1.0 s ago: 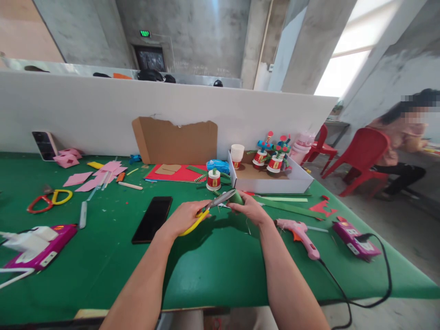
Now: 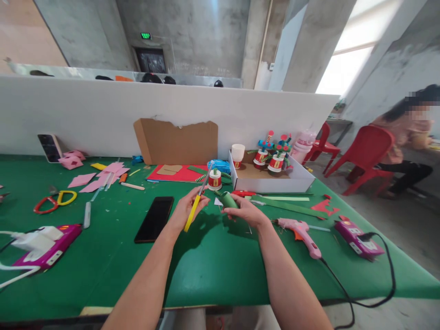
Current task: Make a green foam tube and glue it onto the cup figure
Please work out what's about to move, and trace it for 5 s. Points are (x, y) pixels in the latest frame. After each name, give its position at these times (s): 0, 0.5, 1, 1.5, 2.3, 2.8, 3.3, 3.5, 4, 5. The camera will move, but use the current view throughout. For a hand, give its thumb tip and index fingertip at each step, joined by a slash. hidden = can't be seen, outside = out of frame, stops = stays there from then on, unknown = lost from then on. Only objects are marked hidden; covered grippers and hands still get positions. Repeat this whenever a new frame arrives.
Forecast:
green foam tube: (228, 201) (219, 213) (212, 200) (214, 200) (219, 200) (216, 197) (217, 192) (216, 195) (238, 184) (235, 187)
scissors with red and yellow handles: (199, 195) (203, 202) (190, 191) (197, 195) (189, 191) (198, 195) (196, 196) (199, 197) (209, 199) (210, 201)
left hand: (209, 200)/(208, 188) (216, 211)/(214, 197) (207, 198)/(198, 183) (212, 202)/(208, 191) (206, 194)/(198, 182) (211, 200)/(205, 186) (208, 200)/(205, 186) (211, 202)/(208, 188) (211, 204)/(212, 197) (213, 205)/(214, 200)
right hand: (223, 210)/(221, 202) (216, 219)/(212, 214) (227, 193)/(226, 198) (221, 205)/(217, 195) (217, 207)/(218, 205) (215, 207)/(216, 195) (233, 187)/(228, 195) (225, 192)/(222, 201) (242, 183)/(238, 186) (240, 185)/(237, 186)

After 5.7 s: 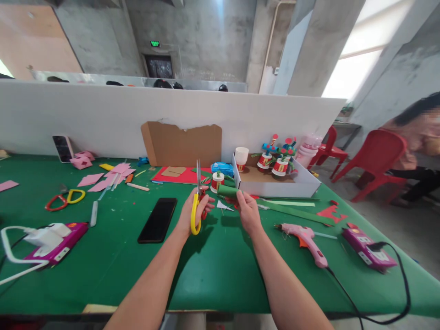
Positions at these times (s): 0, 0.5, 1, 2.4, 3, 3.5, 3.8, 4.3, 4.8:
green foam tube: (228, 191) (214, 200) (218, 201) (244, 188) (237, 190) (238, 189) (236, 190) (232, 192) (232, 193)
scissors with red and yellow handles: (199, 193) (187, 191) (192, 192) (199, 221) (204, 206) (203, 216) stops
white paper scrap: (223, 205) (223, 205) (223, 205) (223, 205) (223, 205) (228, 210) (249, 254) stops
left hand: (210, 195)/(208, 189) (208, 196)/(200, 186) (210, 198)/(202, 187) (201, 225)/(198, 216) (199, 205)/(196, 202) (215, 213)/(227, 208) (206, 222)/(222, 216) (201, 253)/(213, 233) (214, 201)/(222, 198)
right hand: (237, 191)/(230, 194) (231, 196)/(225, 199) (223, 203)/(221, 193) (247, 187)/(248, 190) (240, 189)/(241, 191) (242, 188)/(243, 190) (240, 188)/(240, 190) (236, 190)/(237, 192) (234, 190)/(235, 192)

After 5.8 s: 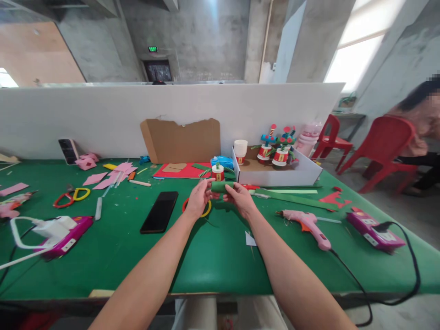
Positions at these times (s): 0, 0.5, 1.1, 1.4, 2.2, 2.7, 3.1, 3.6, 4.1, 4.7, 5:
green foam tube: (221, 187) (214, 190) (216, 189) (216, 189) (220, 190) (217, 187) (214, 190) (218, 195) (221, 196) (223, 196) (224, 198)
pink hot glue gun: (307, 221) (307, 221) (307, 221) (307, 221) (307, 221) (307, 221) (307, 221) (307, 221) (307, 221) (314, 197) (263, 160)
left hand: (211, 181)/(216, 180) (213, 193)/(212, 189) (212, 192)/(213, 188) (215, 193)/(214, 191) (213, 186)/(212, 185) (210, 185)/(210, 183) (214, 194)/(214, 190) (211, 200)/(217, 195) (213, 200)/(220, 196) (213, 202)/(223, 196) (214, 203)/(224, 197)
right hand: (224, 185)/(225, 186) (232, 179)/(230, 186) (233, 180)/(230, 185) (229, 183)/(228, 186) (227, 187)/(228, 193) (224, 187)/(227, 189) (222, 191)/(224, 192) (229, 181)/(229, 188) (281, 201)/(282, 204) (310, 211)/(312, 209) (257, 172)/(263, 170)

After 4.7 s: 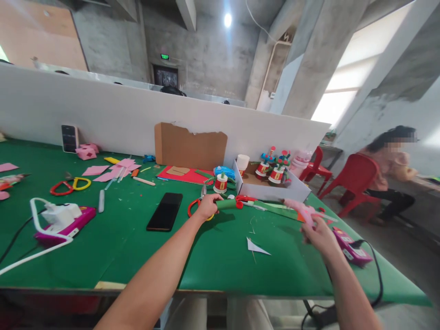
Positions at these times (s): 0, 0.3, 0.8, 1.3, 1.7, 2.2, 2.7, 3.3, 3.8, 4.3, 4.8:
pink hot glue gun: (305, 212) (265, 175) (239, 166) stops
right hand: (301, 223)/(302, 222) (261, 185)/(266, 184) (239, 173)/(242, 172) (236, 174)/(238, 173) stops

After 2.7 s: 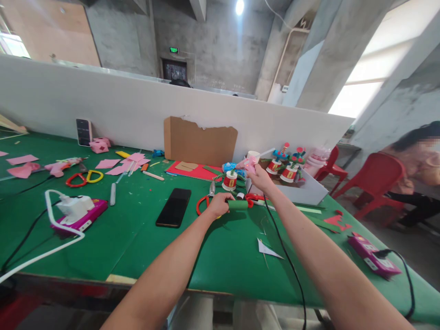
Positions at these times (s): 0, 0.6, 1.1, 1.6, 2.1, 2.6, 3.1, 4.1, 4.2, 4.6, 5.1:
pink hot glue gun: (249, 164) (250, 164) (249, 164) (250, 163) (250, 164) (250, 163) (249, 163) (256, 166) (256, 167) (254, 170) (275, 186)

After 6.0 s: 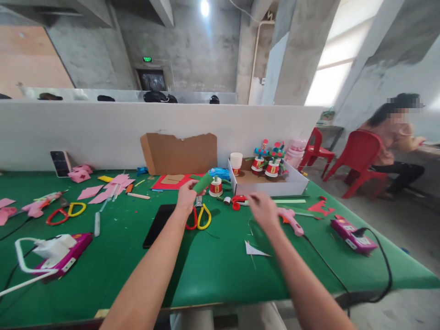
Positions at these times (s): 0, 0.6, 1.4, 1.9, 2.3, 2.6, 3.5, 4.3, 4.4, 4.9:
green foam tube: (202, 183) (213, 169) (216, 169) stops
left hand: (204, 187)/(204, 184) (208, 171)/(211, 168) (214, 171)/(214, 168) (213, 171)/(214, 169) (213, 172)/(214, 169) (214, 172)/(214, 170) (212, 174)/(214, 172) (204, 167)/(205, 161) (199, 169)/(200, 165) (225, 204)/(226, 197)
right hand: (247, 197)/(246, 199) (201, 211)/(199, 215) (200, 210)/(198, 214) (200, 210)/(198, 214) (201, 209)/(198, 213) (201, 209)/(198, 212) (201, 209)/(198, 212) (202, 208)/(199, 212) (203, 207)/(200, 211) (226, 192)/(220, 196)

